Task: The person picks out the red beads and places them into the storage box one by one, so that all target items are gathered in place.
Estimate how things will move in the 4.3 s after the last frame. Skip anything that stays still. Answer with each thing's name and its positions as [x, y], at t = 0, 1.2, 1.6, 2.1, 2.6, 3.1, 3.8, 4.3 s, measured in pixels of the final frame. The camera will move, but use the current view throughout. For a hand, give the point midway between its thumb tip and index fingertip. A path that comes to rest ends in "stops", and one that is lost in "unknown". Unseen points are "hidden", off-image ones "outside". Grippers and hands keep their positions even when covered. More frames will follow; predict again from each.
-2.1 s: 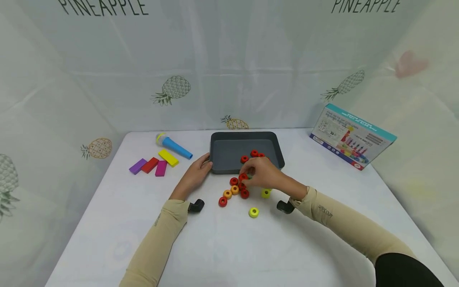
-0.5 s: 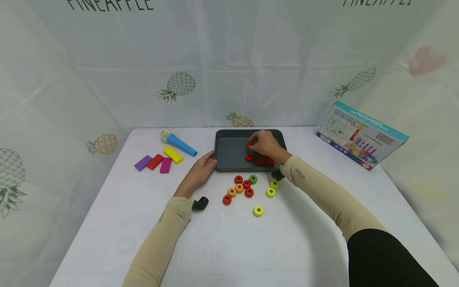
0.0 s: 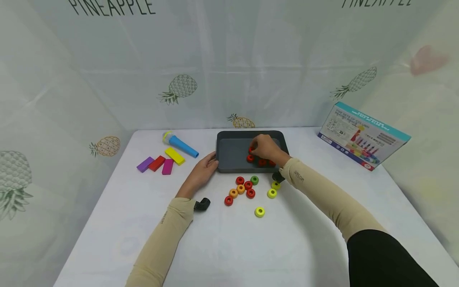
red bead: [250, 193] [250, 193] [250, 193] [250, 194] [249, 191] [247, 183] [252, 167] [262, 150]
right hand: [252, 150] [250, 193] [250, 198] [249, 199] [248, 196] [247, 186] [251, 169] [262, 151]

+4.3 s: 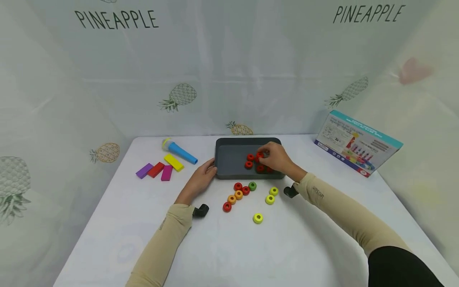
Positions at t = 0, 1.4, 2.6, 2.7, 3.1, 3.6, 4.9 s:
red bead: [245, 191] [245, 191] [245, 191] [245, 191] [245, 189] [245, 189] [240, 165]
right hand: [260, 156] [267, 152] [254, 171] [250, 178] [245, 192] [245, 192] [240, 168]

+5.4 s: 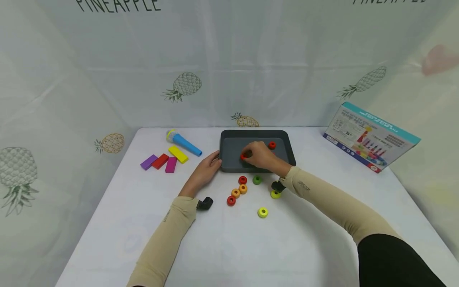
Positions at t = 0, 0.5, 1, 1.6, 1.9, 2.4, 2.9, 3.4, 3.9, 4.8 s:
red bead: [242, 180] [242, 180] [242, 180] [242, 180] [242, 180] [243, 180] [243, 181] [245, 177] [244, 167] [243, 146]
right hand: [244, 158] [245, 159] [246, 160] [246, 177] [245, 181] [243, 183] [244, 184] [244, 181] [245, 169] [244, 146]

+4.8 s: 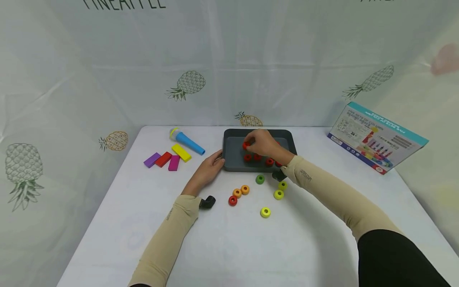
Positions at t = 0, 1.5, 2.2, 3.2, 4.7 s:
red bead: [232, 200] [232, 200] [232, 199] [231, 198] [235, 156]
right hand: [247, 146] [232, 167] [232, 203] [231, 201] [234, 157]

